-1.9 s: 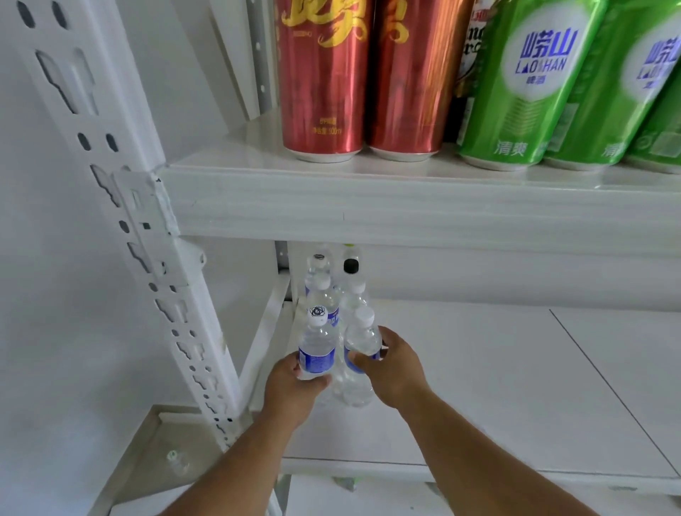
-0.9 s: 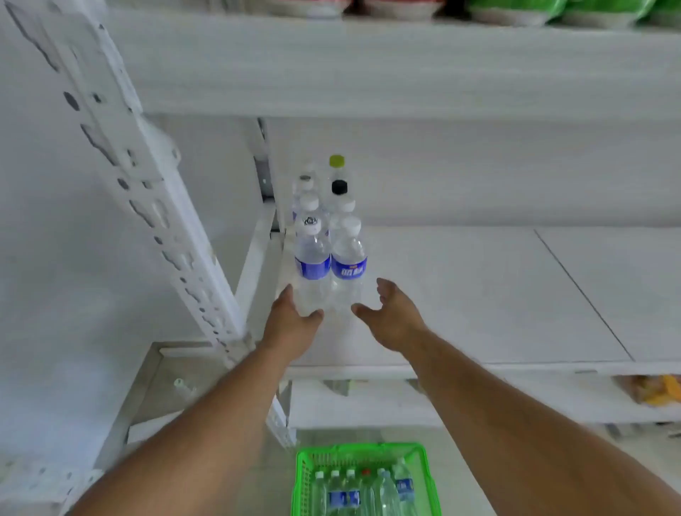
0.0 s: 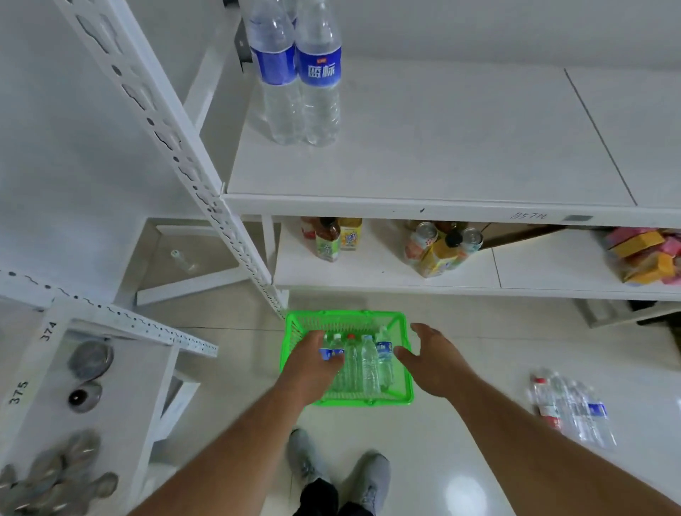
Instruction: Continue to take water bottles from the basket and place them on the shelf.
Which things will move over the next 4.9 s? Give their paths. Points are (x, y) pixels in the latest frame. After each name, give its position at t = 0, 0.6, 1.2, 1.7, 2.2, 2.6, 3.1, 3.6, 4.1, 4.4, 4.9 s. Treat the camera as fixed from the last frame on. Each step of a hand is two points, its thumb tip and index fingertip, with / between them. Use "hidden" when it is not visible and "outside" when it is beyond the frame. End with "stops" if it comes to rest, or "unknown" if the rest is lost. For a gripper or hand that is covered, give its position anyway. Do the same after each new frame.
clear water bottle with blue cap: (369, 365) (369, 365) (369, 365) (358, 361) (345, 351) (317, 319) (314, 323) (304, 266) (251, 129) (261, 104) (269, 86)
blue-label water bottle with white cap: (384, 356) (384, 356) (383, 349) (375, 354) (369, 352) (361, 315) (420, 273) (442, 210) (348, 84) (332, 68) (320, 71)
left hand: (342, 355)/(323, 334) (355, 371)/(341, 361) (378, 372)/(360, 364) (366, 366)/(347, 363) (351, 362)/(342, 364) (327, 336)/(318, 327) (339, 342)/(314, 304) (328, 295)/(302, 250) (276, 169)/(257, 138) (282, 142)/(264, 113) (287, 122)/(269, 90)
right hand: (396, 347)/(414, 325) (385, 345)/(393, 343) (382, 345)/(384, 349) (365, 344)/(380, 345) (363, 342)/(370, 342) (353, 309)/(361, 300) (402, 257)/(412, 231) (431, 186)/(444, 151) (327, 66)/(344, 46) (314, 55)/(328, 48) (305, 63)/(317, 56)

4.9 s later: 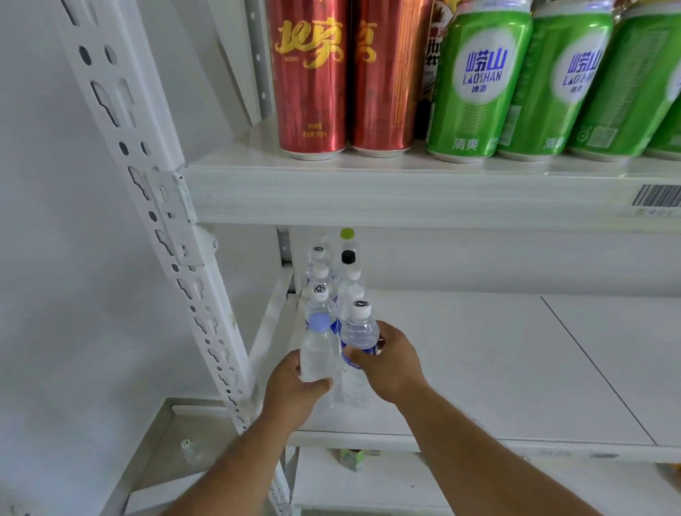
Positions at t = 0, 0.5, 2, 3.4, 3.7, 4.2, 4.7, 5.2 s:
left hand: (331, 382)/(318, 357) (327, 378)/(314, 353) outside outside outside unknown
right hand: (350, 354)/(357, 345) (342, 363)/(351, 347) outside outside outside unknown

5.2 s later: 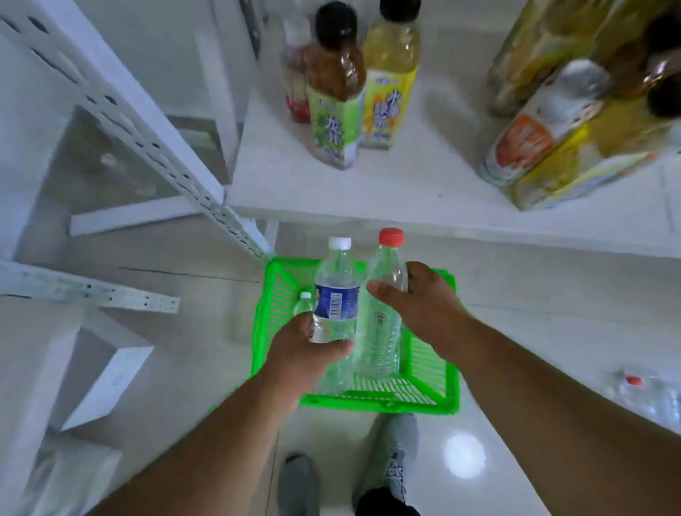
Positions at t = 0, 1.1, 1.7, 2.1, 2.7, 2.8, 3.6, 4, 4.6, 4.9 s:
blue-label water bottle with white cap: (335, 315) hidden hidden hidden hidden hidden hidden outside outside outside
clear water bottle with red cap: (383, 304) hidden hidden hidden hidden hidden hidden outside outside outside

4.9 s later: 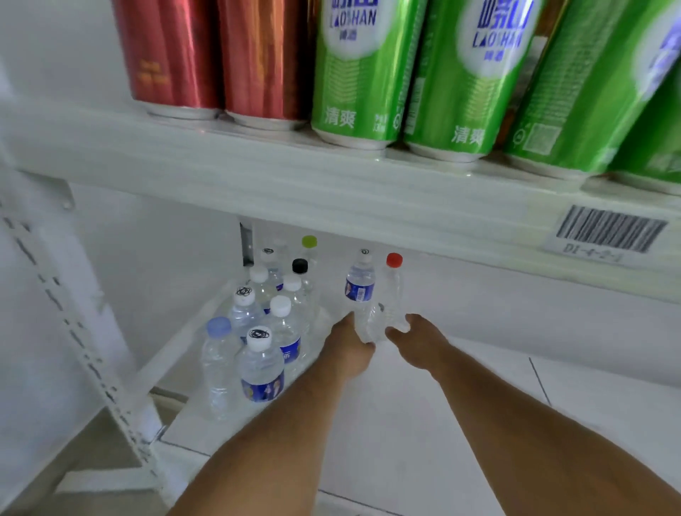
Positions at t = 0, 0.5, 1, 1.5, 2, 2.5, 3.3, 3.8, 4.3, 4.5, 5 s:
left hand: (378, 340)/(367, 313) (345, 437)/(343, 370) outside outside outside outside outside outside outside outside outside
right hand: (387, 326)/(407, 316) (361, 447)/(394, 397) outside outside outside outside outside outside outside outside outside

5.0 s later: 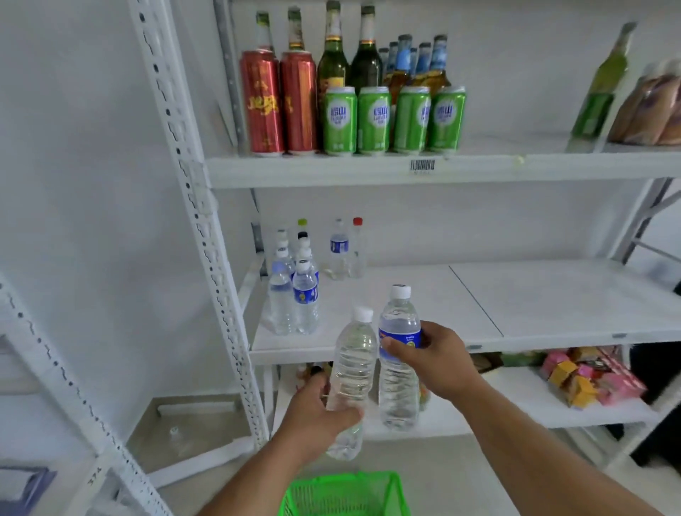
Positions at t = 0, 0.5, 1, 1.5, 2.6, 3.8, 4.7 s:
unlabeled clear water bottle with white cap: (352, 383) (395, 341) (393, 311) (357, 279) (342, 254) stops
blue-label water bottle with white cap: (399, 357) (445, 312) (437, 285) (392, 263) (362, 250) stops
left hand: (362, 413)/(351, 383) (411, 363)/(395, 346) (407, 329)/(392, 317) (368, 294)/(358, 285) (351, 265)/(344, 261) (358, 297)/(345, 277) (361, 442)/(347, 415)
right hand: (387, 343)/(395, 341) (436, 298)/(435, 293) (429, 272)/(428, 266) (386, 258)/(386, 254) (357, 251)/(359, 249) (365, 295)/(375, 278) (395, 432)/(395, 395)

